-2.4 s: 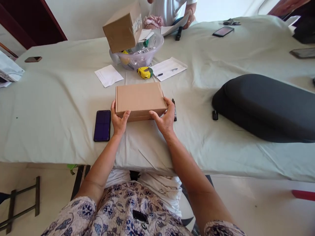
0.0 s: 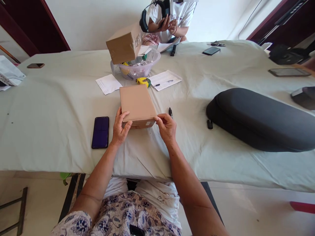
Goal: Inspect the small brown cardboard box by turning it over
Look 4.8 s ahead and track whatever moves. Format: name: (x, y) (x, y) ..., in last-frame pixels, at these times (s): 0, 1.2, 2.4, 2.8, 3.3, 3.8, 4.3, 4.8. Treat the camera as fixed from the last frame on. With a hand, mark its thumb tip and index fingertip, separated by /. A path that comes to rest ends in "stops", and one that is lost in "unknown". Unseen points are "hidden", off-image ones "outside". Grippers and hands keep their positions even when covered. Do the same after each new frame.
small brown cardboard box with black scribbles: (137, 107) (139, 104) (139, 105) (131, 105) (135, 109) (139, 109) (138, 107) (132, 103)
left hand: (131, 122)/(129, 113) (121, 116)/(124, 113) (107, 114)/(120, 112) (94, 117)/(112, 108) (124, 122)/(117, 107) (140, 130)/(133, 113) (131, 123)/(130, 114) (114, 119)/(115, 110)
right hand: (154, 116)/(155, 120) (143, 125)/(150, 108) (160, 115)/(164, 106) (149, 123)/(150, 114) (138, 132)/(137, 125) (142, 126)/(138, 121) (160, 114)/(159, 112) (154, 117)/(153, 113)

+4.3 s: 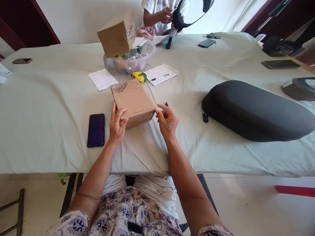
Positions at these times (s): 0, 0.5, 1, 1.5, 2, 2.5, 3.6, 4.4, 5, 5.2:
small brown cardboard box with black scribbles: (133, 103) (127, 99) (135, 98) (137, 97) (133, 97) (144, 103) (134, 101) (138, 106) (136, 106) (134, 108)
left hand: (127, 119)/(125, 110) (109, 116)/(110, 107) (116, 118)/(114, 108) (134, 121)/(119, 109) (115, 113)/(114, 106) (117, 114)/(119, 107) (109, 112)/(111, 112) (116, 115)/(115, 108) (132, 118)/(112, 112) (127, 116)/(111, 111)
right hand: (156, 109)/(156, 107) (150, 112)/(149, 108) (133, 125)/(141, 109) (133, 123)/(143, 110) (140, 120)/(142, 109) (163, 112)/(170, 97) (162, 107)/(159, 105) (145, 115)/(158, 109) (139, 117)/(152, 113) (151, 112)/(155, 111)

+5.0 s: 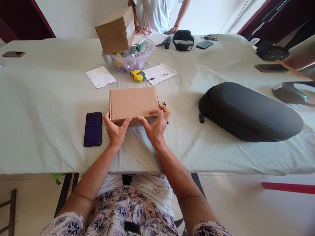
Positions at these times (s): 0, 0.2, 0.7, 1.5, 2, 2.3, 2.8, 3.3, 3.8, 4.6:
small brown cardboard box with black scribbles: (134, 106) (133, 107) (129, 103) (130, 103) (131, 99) (147, 94) (140, 99) (128, 97) (131, 93) (150, 89)
left hand: (131, 117)/(110, 111) (125, 115)/(108, 110) (115, 112)/(105, 107) (109, 110)/(106, 107) (109, 111)/(105, 109) (128, 118)/(120, 106) (117, 114)/(108, 105) (111, 111)/(108, 103) (126, 105)/(134, 105) (117, 102)/(118, 88)
right hand: (138, 116)/(150, 112) (149, 112)/(153, 110) (156, 109)/(156, 104) (154, 109)/(156, 111) (152, 111)/(157, 100) (167, 110)/(178, 99) (161, 107)/(165, 108) (146, 112)/(151, 115) (144, 118)/(150, 124) (157, 109)/(167, 92)

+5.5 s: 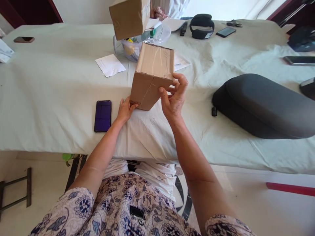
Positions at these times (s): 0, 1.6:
left hand: (137, 104)/(135, 100) (125, 107)/(131, 98)
right hand: (158, 88)/(169, 74) (173, 110)/(170, 106)

